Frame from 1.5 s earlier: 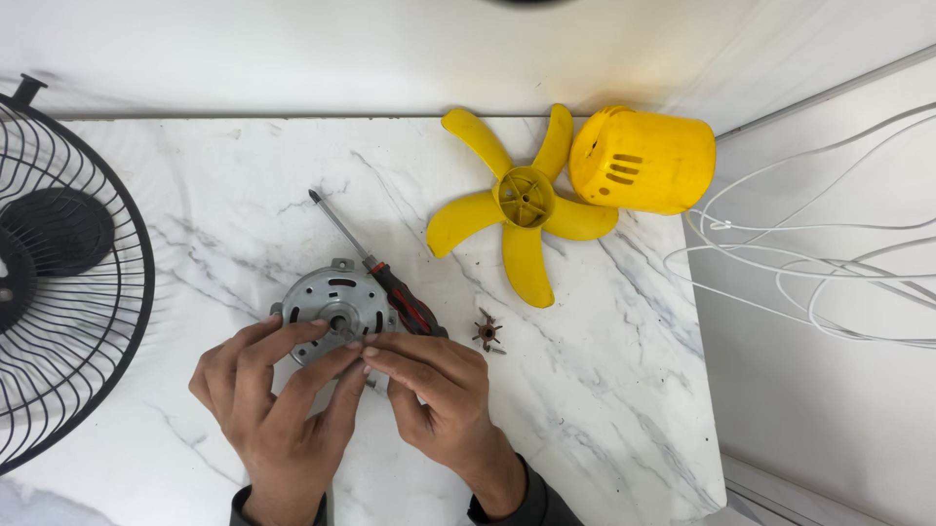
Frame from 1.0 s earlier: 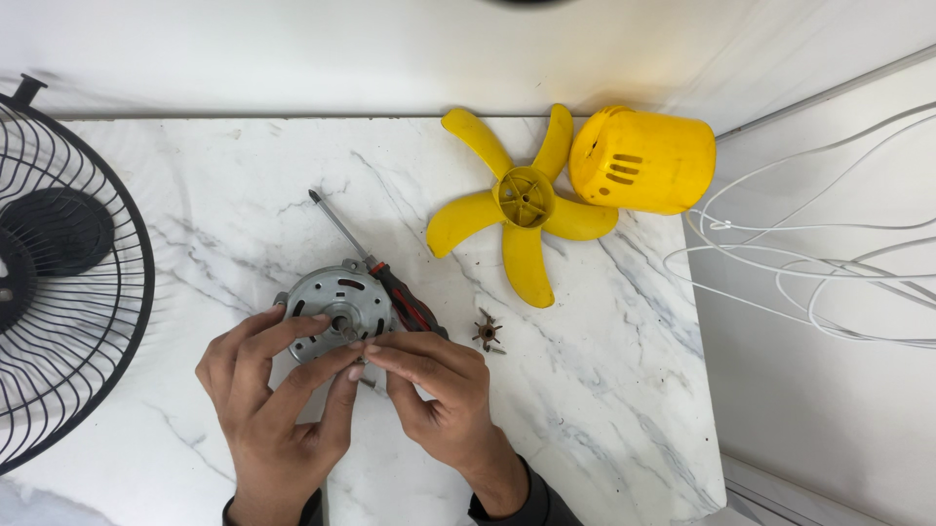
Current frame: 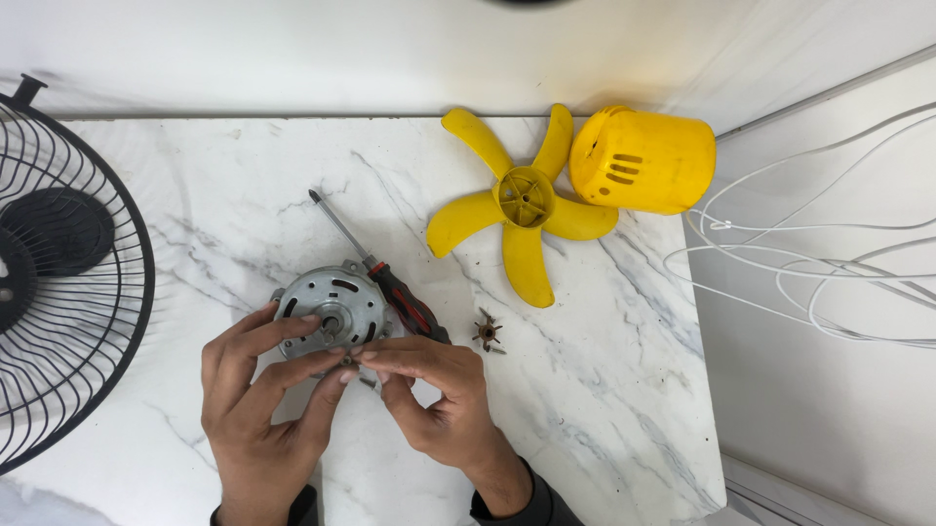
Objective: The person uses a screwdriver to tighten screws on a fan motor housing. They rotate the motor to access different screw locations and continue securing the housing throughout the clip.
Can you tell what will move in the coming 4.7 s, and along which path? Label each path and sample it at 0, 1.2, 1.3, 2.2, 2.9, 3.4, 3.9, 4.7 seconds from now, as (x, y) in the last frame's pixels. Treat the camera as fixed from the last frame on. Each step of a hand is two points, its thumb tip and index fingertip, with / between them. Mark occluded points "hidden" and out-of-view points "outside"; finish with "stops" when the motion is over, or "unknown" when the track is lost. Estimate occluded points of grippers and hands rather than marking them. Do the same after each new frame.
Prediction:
round silver fan motor: (332, 317) (335, 316) (333, 314) (333, 314) (337, 315) (351, 311) (365, 311) (359, 310)
red and black screwdriver: (376, 267) (376, 267) (376, 267) (376, 267) (376, 267) (385, 262) (397, 256) (397, 256)
small metal nut: (352, 361) (355, 361) (355, 358) hidden hidden hidden hidden (387, 349)
left hand: (354, 367)/(336, 353) (357, 367)/(344, 352) (352, 366)/(344, 352) (349, 362)/(344, 350) (352, 360)/(350, 347) (372, 352)/(366, 337) (362, 359)/(367, 339) (370, 363)/(372, 351)
right hand: (382, 372)/(369, 360) (393, 366)/(371, 356) (390, 368)/(370, 361) (388, 384)/(361, 363) (391, 381)/(366, 360) (402, 368)/(381, 346) (403, 356)/(390, 343) (388, 358)/(397, 342)

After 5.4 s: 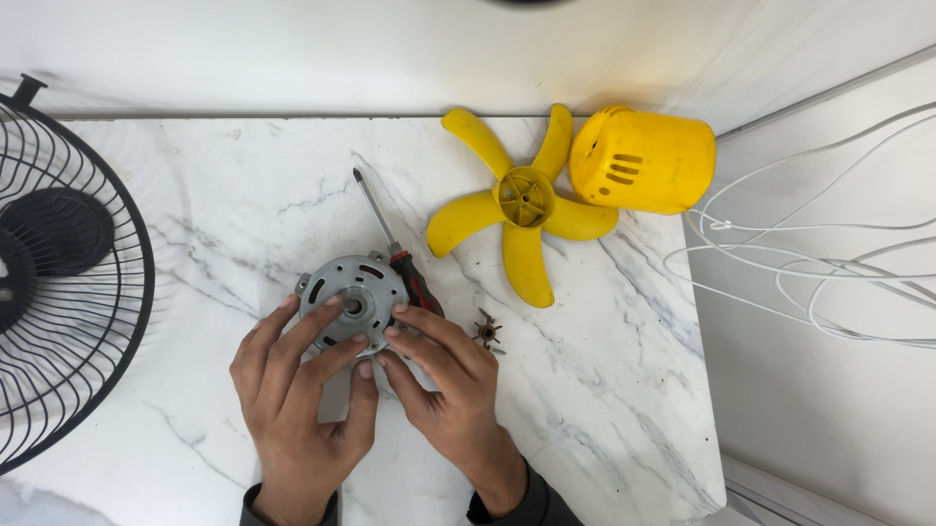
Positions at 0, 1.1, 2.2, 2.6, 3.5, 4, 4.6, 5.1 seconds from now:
right hand: (381, 355)/(393, 334) (379, 358)/(377, 341) (379, 357)/(380, 341) (381, 358)/(379, 343) stops

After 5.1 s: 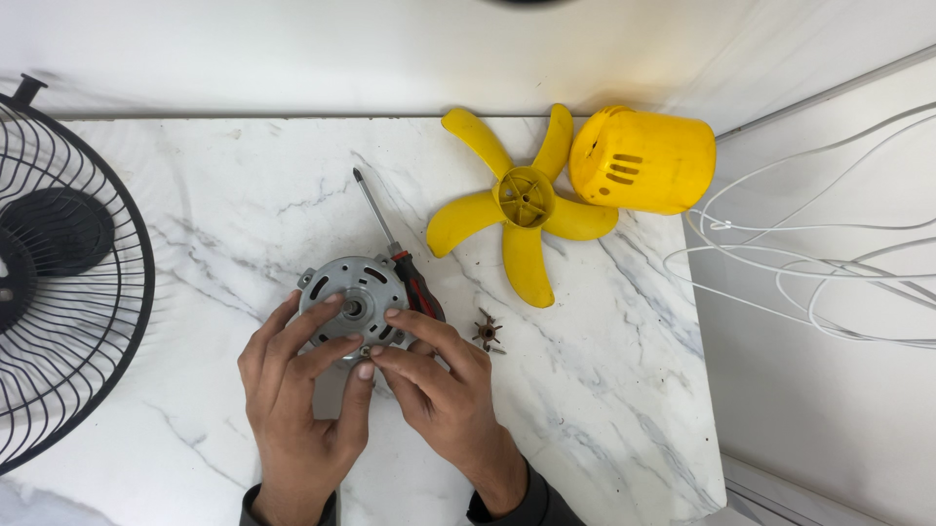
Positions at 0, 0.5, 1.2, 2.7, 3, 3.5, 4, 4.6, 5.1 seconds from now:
left hand: (362, 356)/(352, 337) (357, 351)/(355, 336) (361, 351)/(351, 334) (352, 348)/(339, 323) (360, 351)/(349, 337) stops

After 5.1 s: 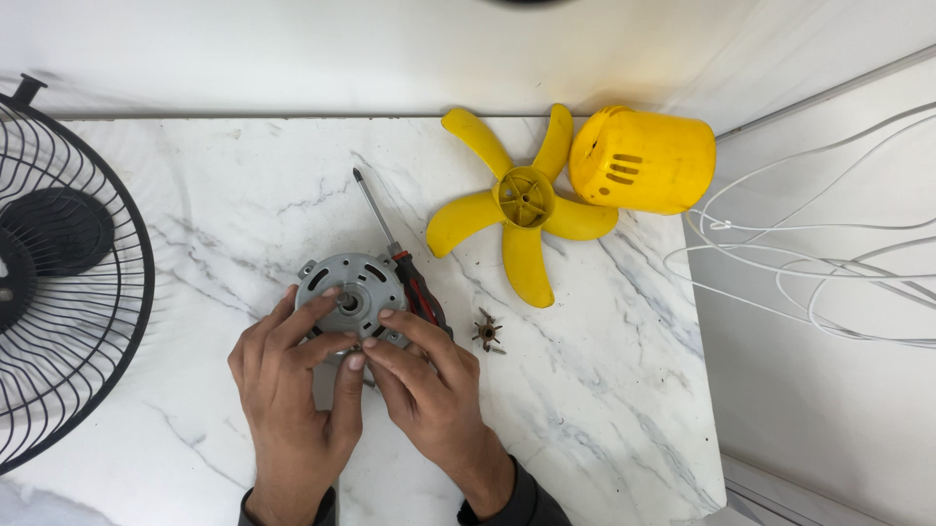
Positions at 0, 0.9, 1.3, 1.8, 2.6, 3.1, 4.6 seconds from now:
left hand: (355, 349)/(345, 332) (352, 349)/(336, 329) (352, 351)/(336, 329) (355, 348)/(345, 331) (330, 355)/(324, 344) (339, 353)/(322, 343) (337, 348)/(326, 333)
right hand: (365, 356)/(372, 341) (366, 356)/(369, 341) (367, 357)/(367, 342) (370, 356)/(370, 341) (331, 364)/(348, 351) (327, 365)/(347, 346) (333, 361)/(350, 335)

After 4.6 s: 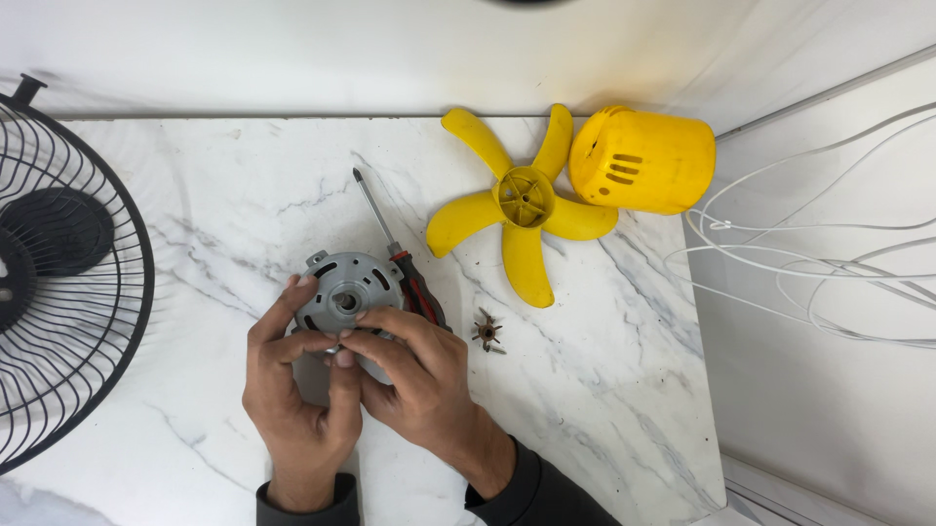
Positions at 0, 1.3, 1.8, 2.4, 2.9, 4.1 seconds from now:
left hand: (338, 346)/(327, 331) (354, 352)/(335, 341) (357, 353)/(338, 344) (363, 353)/(348, 348) (351, 357)/(344, 349) (364, 361)/(330, 323)
right hand: (334, 358)/(351, 333) (360, 359)/(361, 343) (358, 361)/(360, 338) (355, 359)/(375, 332) (356, 362)/(376, 325) (361, 362)/(358, 337)

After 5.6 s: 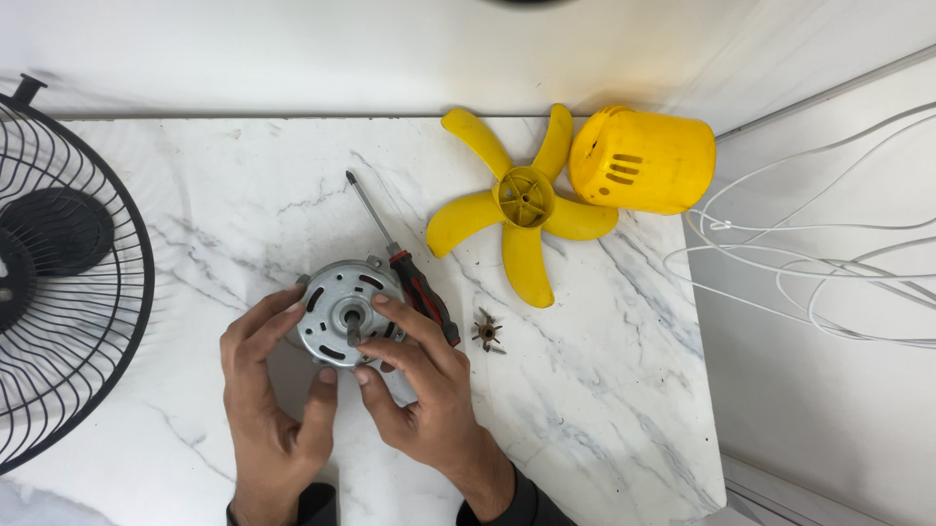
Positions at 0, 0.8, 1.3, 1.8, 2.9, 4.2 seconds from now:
left hand: (329, 368)/(295, 304) (371, 361)/(316, 300) (379, 360)/(321, 307) (376, 360)/(318, 309) (377, 360)/(319, 308) (378, 364)/(324, 314)
right hand: (362, 370)/(363, 345) (374, 358)/(362, 344) (363, 369)/(375, 349) (368, 368)/(369, 350) (376, 359)/(372, 343) (378, 358)/(377, 347)

